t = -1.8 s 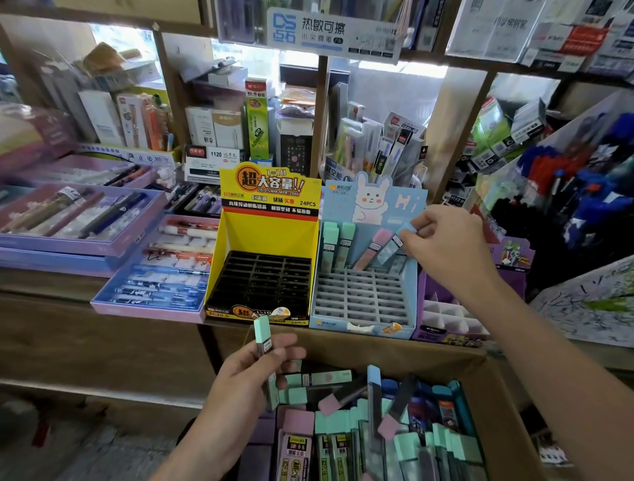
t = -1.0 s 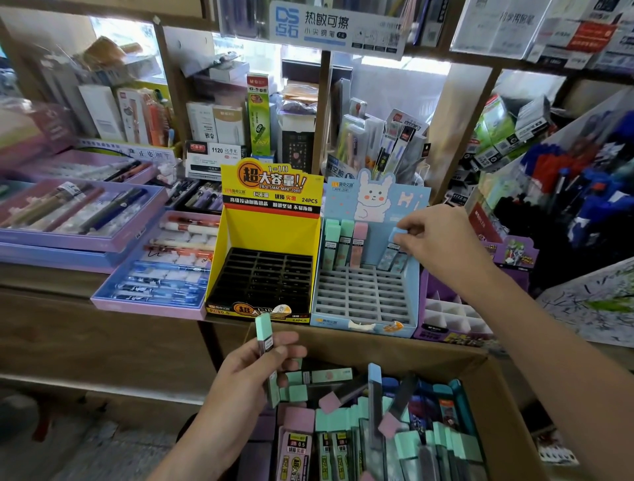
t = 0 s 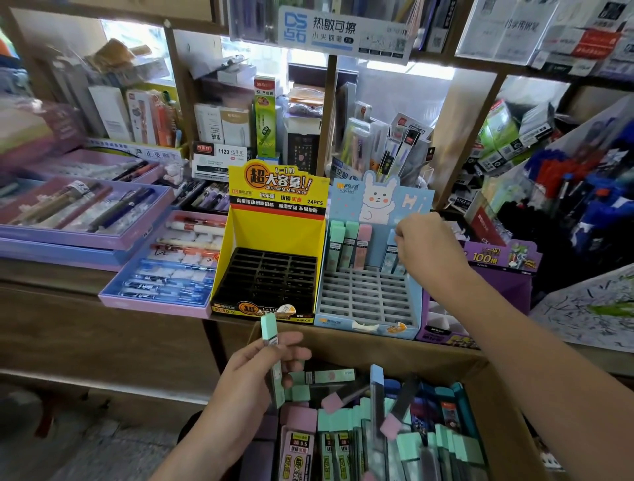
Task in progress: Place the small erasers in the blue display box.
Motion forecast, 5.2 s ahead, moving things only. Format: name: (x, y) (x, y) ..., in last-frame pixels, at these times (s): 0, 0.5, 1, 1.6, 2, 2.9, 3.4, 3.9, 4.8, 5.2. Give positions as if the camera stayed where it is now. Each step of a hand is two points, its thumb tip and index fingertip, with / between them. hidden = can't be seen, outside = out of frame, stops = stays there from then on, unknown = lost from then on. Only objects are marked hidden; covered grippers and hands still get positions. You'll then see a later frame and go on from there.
mint green lead case: (272, 357) (282, 353) (328, 277) (351, 247) (352, 248) (341, 252) (336, 243) stops
mint green lead case: (323, 376) (323, 376) (323, 376) (323, 376) (323, 376) (323, 376) (323, 376) (323, 376) (337, 379) (353, 358)
pink lead case: (347, 394) (347, 394) (347, 394) (347, 394) (347, 394) (347, 394) (347, 394) (347, 394) (327, 397) (344, 379)
mint green lead case: (314, 393) (314, 393) (314, 393) (314, 393) (314, 393) (314, 393) (314, 393) (314, 393) (313, 379) (331, 352)
left hand: (281, 347)/(302, 340) (283, 335)/(303, 336) (332, 269)/(344, 257) (348, 241)/(351, 230) (354, 229)/(350, 221) (348, 230)/(354, 223) (323, 345)/(330, 328) (312, 400)/(311, 367) (314, 391)/(318, 356) (334, 354)/(340, 343)
right hand: (411, 238)/(412, 247) (413, 322)/(407, 304) (414, 404)/(412, 390) (417, 401)/(415, 385) (416, 401)/(416, 385) (417, 402)/(415, 385) (400, 402)/(391, 384) (334, 396)/(327, 357) (327, 401)/(324, 380) (332, 364)/(322, 345)

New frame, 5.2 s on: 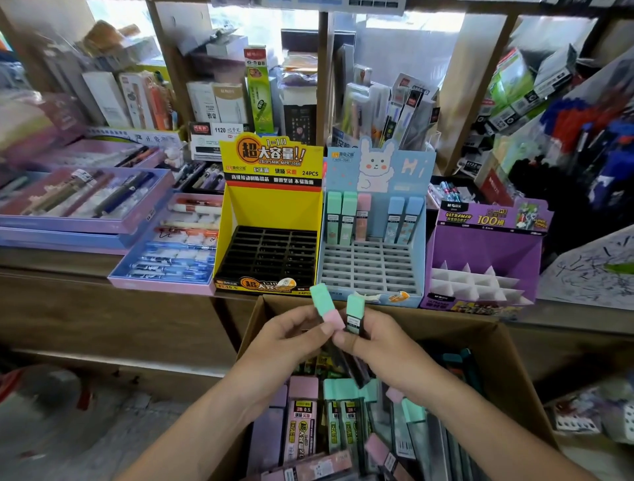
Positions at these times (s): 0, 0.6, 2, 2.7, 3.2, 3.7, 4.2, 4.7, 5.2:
mint green lead case: (355, 327) (350, 339) (342, 225) (332, 228) stops
pink lead case: (346, 347) (321, 362) (276, 361) (273, 350) (279, 353) (316, 305) (377, 217) (375, 218) (372, 218)
mint green lead case: (332, 322) (306, 340) (273, 332) (271, 331) (271, 328) (272, 339) (277, 338) stops
left hand: (333, 323)/(340, 312) (317, 312)/(332, 323) (281, 324)/(295, 330) (279, 315)/(295, 317) (307, 329)/(298, 326) (276, 316)/(291, 319) (277, 319)/(295, 316) stops
right hand: (334, 333)/(324, 315) (337, 338)/(323, 339) (345, 229)/(341, 228) (341, 236)/(345, 235) (296, 303)/(306, 315) (343, 271)/(343, 272) (387, 197)/(394, 201) (384, 200)/(388, 201) (390, 198)/(392, 206)

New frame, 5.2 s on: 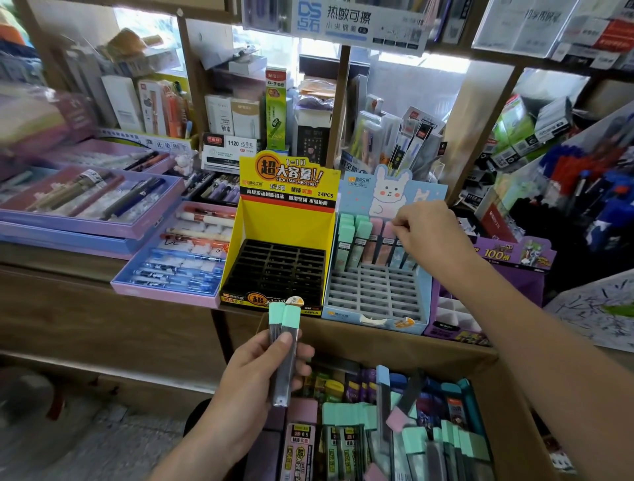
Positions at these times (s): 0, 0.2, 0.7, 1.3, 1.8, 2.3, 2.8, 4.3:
mint green lead case: (286, 355) (289, 354) (296, 361) (329, 319) (370, 243) (362, 246) stops
mint green lead case: (274, 349) (276, 348) (284, 347) (281, 353) (280, 353) (281, 353) (281, 353) (324, 275)
left hand: (289, 336)/(302, 332) (290, 338)/(302, 328) (308, 347)/(312, 333) (288, 336)/(305, 335) (288, 337)/(308, 339) (289, 337)/(307, 338) (289, 339)/(309, 338) (315, 251)/(339, 260)
right hand: (400, 224)/(401, 233) (397, 225)/(393, 225) (302, 308)/(315, 328) (343, 291)/(343, 284) (385, 230)/(385, 224) (376, 231)/(372, 222) (371, 237)/(373, 228) (407, 402)/(402, 386)

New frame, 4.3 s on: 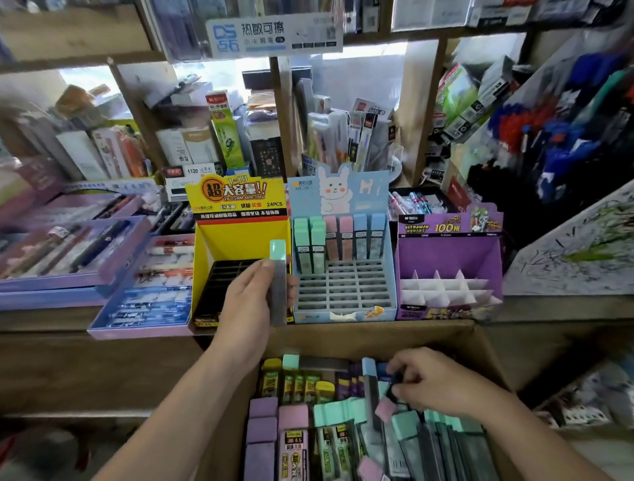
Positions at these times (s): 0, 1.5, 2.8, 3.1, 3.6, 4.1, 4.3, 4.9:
mint green lead case: (278, 283) (301, 253) stops
pink lead case: hidden hidden outside (375, 479) outside outside outside (340, 462)
pink lead case: hidden hidden outside outside outside outside outside (304, 477)
left hand: (267, 262)/(291, 266) (296, 247)/(295, 243) (291, 373)/(297, 362) outside/(310, 455) outside outside outside outside/(299, 466)
right hand: (392, 389)/(387, 374) (392, 388)/(386, 370) (369, 424)/(360, 398) outside/(367, 468) outside outside outside outside

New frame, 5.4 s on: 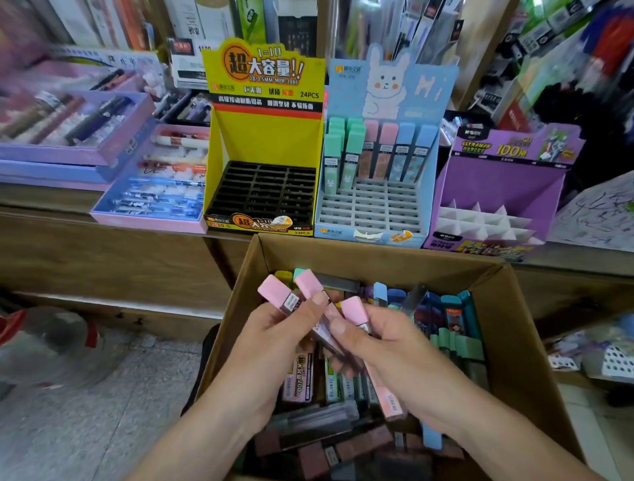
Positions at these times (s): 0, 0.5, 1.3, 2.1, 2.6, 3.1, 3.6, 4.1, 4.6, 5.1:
pink lead case: (372, 357) (382, 295) (387, 146) (374, 150) (371, 154) (368, 156) (373, 144) stops
pink lead case: (323, 309) (285, 284) (278, 279) (282, 277) (283, 278) (287, 275) (297, 267) (377, 189) (392, 152) (388, 157)
pink lead case: (292, 305) (266, 271) (265, 274) (269, 273) (271, 276) (274, 279) (277, 279) (278, 282) (285, 281) (279, 278)
left hand: (321, 296)/(336, 308) (287, 246)/(305, 274) (285, 264)/(303, 264) (288, 260)/(308, 260) (289, 261)/(309, 258) (290, 260)/(311, 256) (294, 258)/(316, 268) (294, 264)/(306, 271) (289, 265)/(313, 270) (286, 261)/(298, 267)
right hand: (331, 317)/(315, 327) (383, 244)/(348, 266) (390, 144)/(387, 145) (382, 145)/(379, 155) (377, 152)/(373, 148) (378, 156)/(380, 158) (309, 242)/(308, 237) (395, 161)/(393, 153) (404, 128)/(404, 128) (401, 136)/(396, 132)

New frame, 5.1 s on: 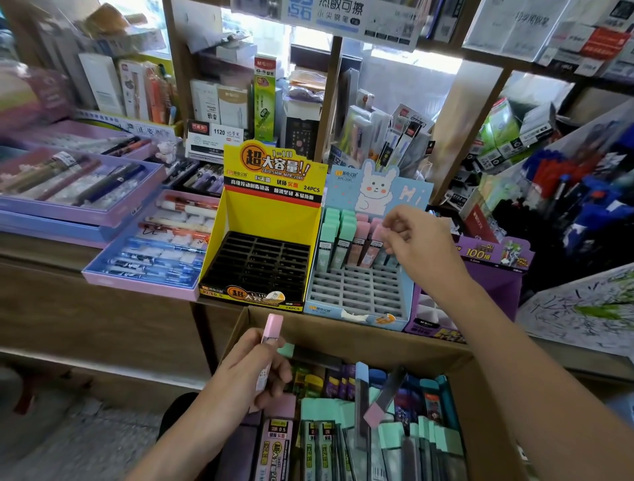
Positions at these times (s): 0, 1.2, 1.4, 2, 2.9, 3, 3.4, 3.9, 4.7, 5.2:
pink lead case: (266, 355) (311, 311) (330, 276) (360, 247) stops
dark lead case with pink cap: (384, 397) (398, 407) (405, 404) (423, 405) (440, 410) (442, 411) (438, 425) (438, 425) (438, 425) hidden
dark lead case with blue cap: (362, 399) (362, 399) (362, 399) (362, 399) (362, 399) (362, 399) (362, 399) (361, 398) (359, 397) (356, 385)
dark lead case with blue cap: hidden hidden hidden hidden hidden hidden outside outside (383, 405) (370, 416)
left hand: (280, 342)/(289, 347) (328, 302)/(337, 296) (349, 272)/(358, 264) (370, 244)/(372, 245) (363, 263)/(367, 256) (366, 283)/(368, 270) (366, 425)/(366, 393) (382, 418)/(372, 398) (371, 394)/(368, 399) (355, 386)/(370, 378)
right hand: (387, 231)/(383, 228) (396, 404)/(393, 400) (395, 407)/(397, 406) (397, 407)/(399, 404) (398, 404)/(398, 398) (400, 405)/(398, 398) (411, 448)/(406, 418) outside/(397, 425) (386, 387)/(396, 377) (360, 393)/(359, 379)

